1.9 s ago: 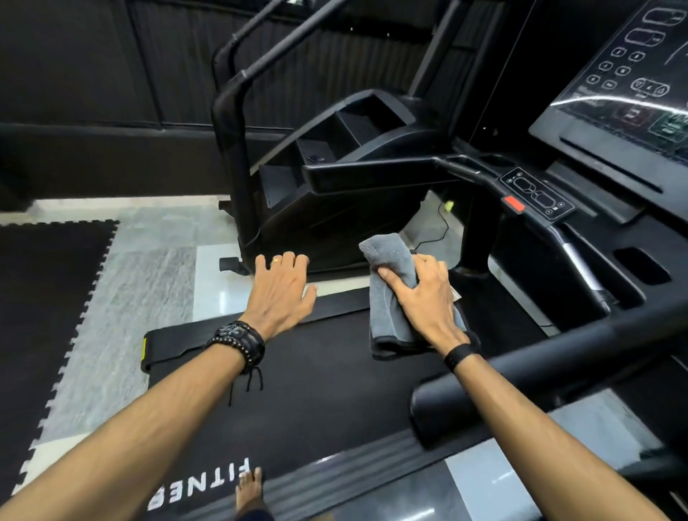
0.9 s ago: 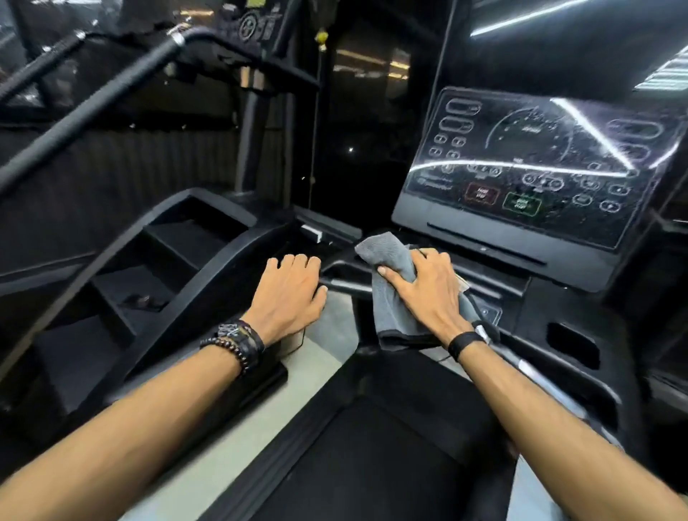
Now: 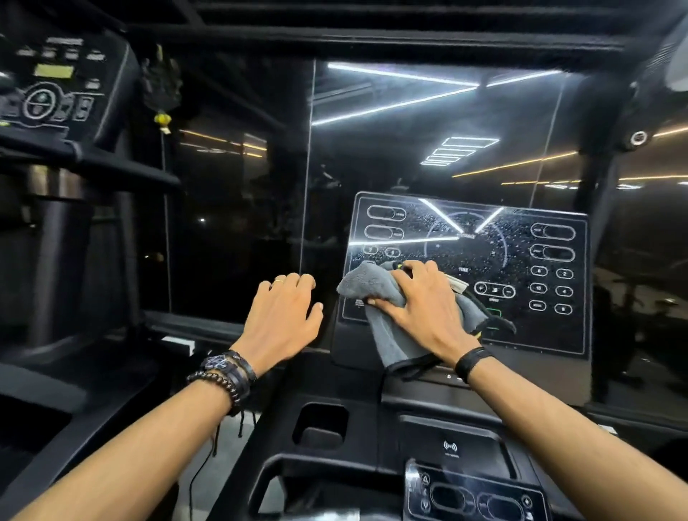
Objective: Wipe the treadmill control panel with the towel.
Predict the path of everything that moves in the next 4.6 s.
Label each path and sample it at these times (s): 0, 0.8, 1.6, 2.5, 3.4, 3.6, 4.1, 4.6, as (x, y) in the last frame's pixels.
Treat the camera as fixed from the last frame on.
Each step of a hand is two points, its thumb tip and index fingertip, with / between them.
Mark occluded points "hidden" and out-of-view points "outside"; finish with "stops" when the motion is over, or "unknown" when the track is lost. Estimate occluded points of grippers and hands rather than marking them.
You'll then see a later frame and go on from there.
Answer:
grey towel with black and yellow trim: (402, 317) (389, 195) (366, 245) (413, 216) (434, 233) (444, 225) (455, 228) (452, 232)
left hand: (319, 299)/(309, 284) (315, 237)/(308, 232) (332, 209)/(333, 198) (370, 194)/(369, 187) (395, 199)/(384, 204) stops
right hand: (373, 294)/(394, 282) (369, 194)/(378, 177) (350, 248)/(344, 229) (390, 211)/(396, 196) (416, 226)/(420, 209) (421, 223)/(429, 208) (436, 222)/(445, 207) (436, 224)/(446, 209)

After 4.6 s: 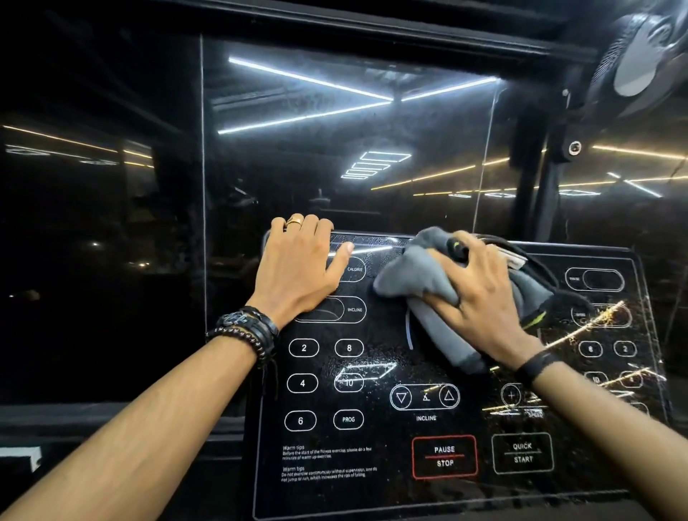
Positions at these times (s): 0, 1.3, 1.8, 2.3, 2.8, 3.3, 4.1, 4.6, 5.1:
grey towel with black and yellow trim: (454, 294) (538, 288) (555, 299) (603, 275) (617, 277) (607, 283) (656, 360) (644, 377) (611, 368)
left hand: (345, 245)/(319, 244) (412, 245)/(370, 254) (415, 246)/(371, 255) (442, 235)/(386, 260) (442, 237)/(387, 258) (444, 236)/(386, 260) (444, 238)/(389, 256) (446, 240)/(388, 257) (444, 236)/(387, 252)
right hand: (425, 282)/(434, 250) (505, 260)/(529, 244) (528, 269)/(550, 250) (574, 243)/(596, 237) (589, 250)/(614, 253) (584, 252)/(609, 253) (644, 318)/(668, 327) (621, 328)/(648, 335) (588, 326)/(620, 324)

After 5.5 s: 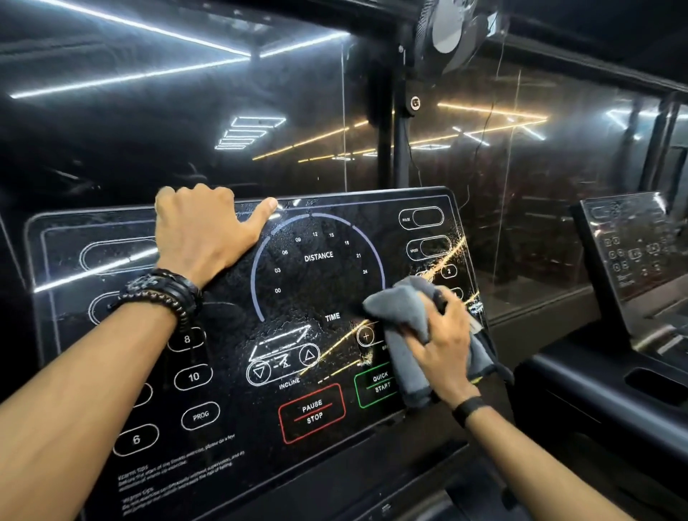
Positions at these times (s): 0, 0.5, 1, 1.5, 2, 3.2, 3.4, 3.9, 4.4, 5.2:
grey towel with black and yellow trim: (421, 335) (381, 337) (366, 333) (340, 297) (357, 275) (367, 239) (284, 275) (291, 313) (219, 372) outside
left hand: (273, 196)/(220, 222) (265, 200)/(216, 223) (198, 246)/(154, 207) (196, 248)/(151, 204) (197, 249)/(151, 204) (195, 250)/(151, 202) (193, 256)/(151, 204) (195, 252)/(150, 203) (41, 347)/(3, 290) outside
right hand: (400, 321)/(416, 294) (366, 325)/(381, 294) (340, 312)/(360, 285) (300, 288)/(330, 260) (326, 247)/(354, 234) (337, 209)/(362, 198) (249, 256)/(269, 226) (255, 307)/(276, 274) (174, 361)/(192, 316) outside/(116, 508)

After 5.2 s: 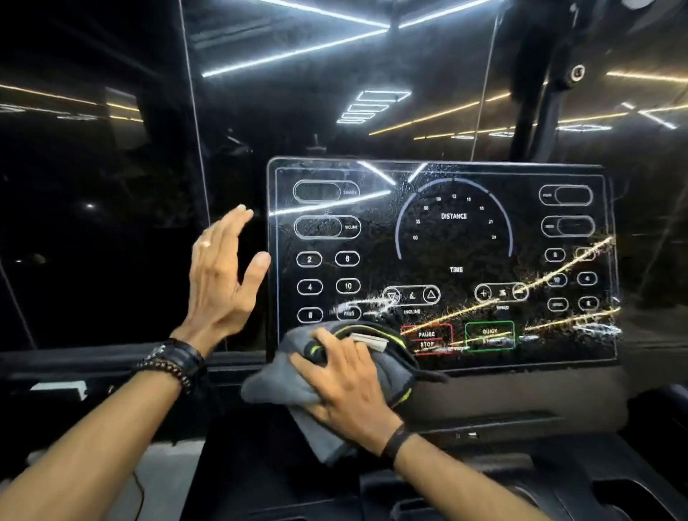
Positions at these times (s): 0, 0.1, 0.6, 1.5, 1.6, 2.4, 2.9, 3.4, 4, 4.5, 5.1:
grey towel with black and yellow trim: (328, 385) (351, 389) (352, 383) (434, 310) (447, 359) (541, 287) (577, 298) (601, 311) (608, 295) (598, 302) (618, 360)
left hand: (259, 251)/(247, 212) (257, 246)/(246, 207) (321, 254)/(312, 213) (364, 289)/(345, 238) (364, 290)/(346, 239) (412, 286)/(394, 240) stops
right hand: (299, 386)/(296, 350) (322, 378)/(319, 344) (328, 376)/(328, 342) (400, 299)/(435, 279) (411, 344)/(435, 317) (512, 267)/(538, 250) (543, 271)/(568, 259) (577, 282)/(606, 277) (586, 262)/(617, 262) (567, 265)/(594, 262) (582, 337)/(610, 323)

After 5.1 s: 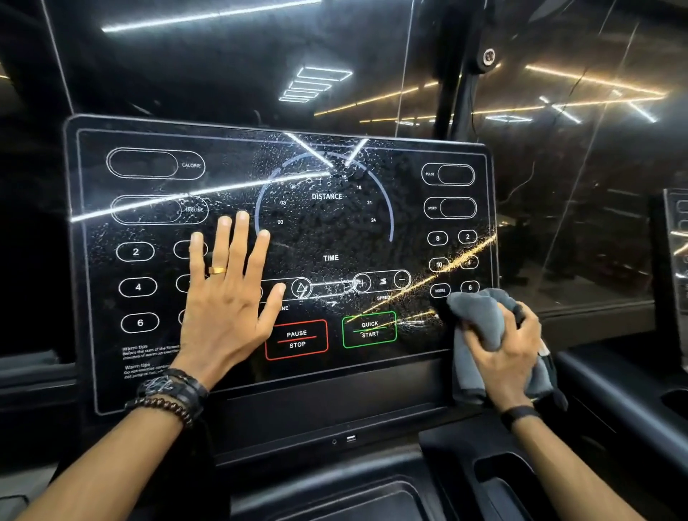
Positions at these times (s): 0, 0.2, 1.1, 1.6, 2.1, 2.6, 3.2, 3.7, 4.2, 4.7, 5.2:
grey towel with black and yellow trim: (495, 344) (459, 348) (484, 353) (490, 397) (409, 426) (301, 455) (123, 502) (321, 440) (476, 408) (376, 348) (257, 363)
left hand: (277, 282)/(254, 227) (278, 281)/(255, 226) (277, 281)/(255, 226) (278, 282)/(256, 226) (276, 282)/(254, 225) (269, 286)/(250, 230) (73, 361)/(35, 299) (249, 336)/(238, 281) (259, 341)/(254, 289) (210, 341)/(193, 288) (109, 315)/(62, 274)
right hand: (464, 324)/(490, 307) (426, 324)/(458, 307) (464, 326)/(495, 319) (496, 373)/(504, 396) (377, 442)/(389, 379) (260, 462)/(255, 427) outside/(45, 510) (289, 457)/(279, 415) (452, 377)/(469, 353) (342, 333)/(358, 301) (225, 353)/(229, 310)

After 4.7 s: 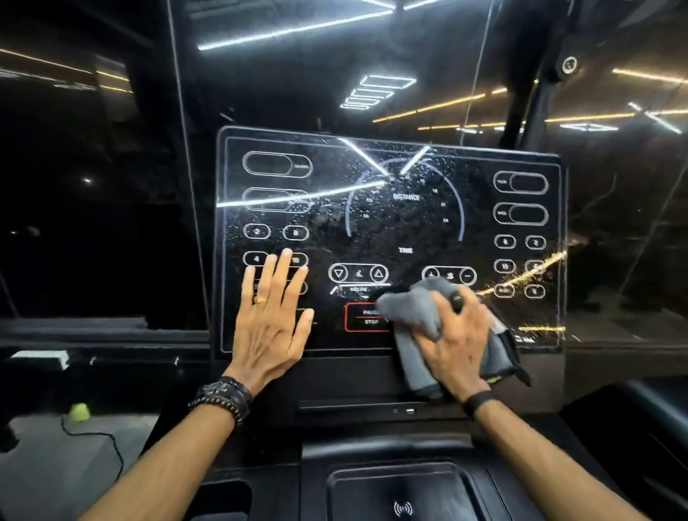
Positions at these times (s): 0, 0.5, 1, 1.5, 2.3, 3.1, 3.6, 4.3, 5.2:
grey towel with black and yellow trim: (441, 335) (340, 332) (275, 299) (338, 176) (278, 246) (426, 372) (535, 512) outside outside
left hand: (306, 308)/(297, 265) (244, 276)/(214, 243) (209, 266)/(187, 235) (232, 259)/(212, 227) (263, 243)/(244, 212) (377, 403)/(374, 375) (415, 494)/(414, 469) outside/(324, 501) outside/(325, 500)
right hand: (411, 318)/(427, 292) (316, 320)/(322, 285) (240, 300)/(239, 263) (297, 170)/(316, 143) (239, 248)/(238, 227) (405, 367)/(406, 342) (506, 473)/(516, 438) outside outside

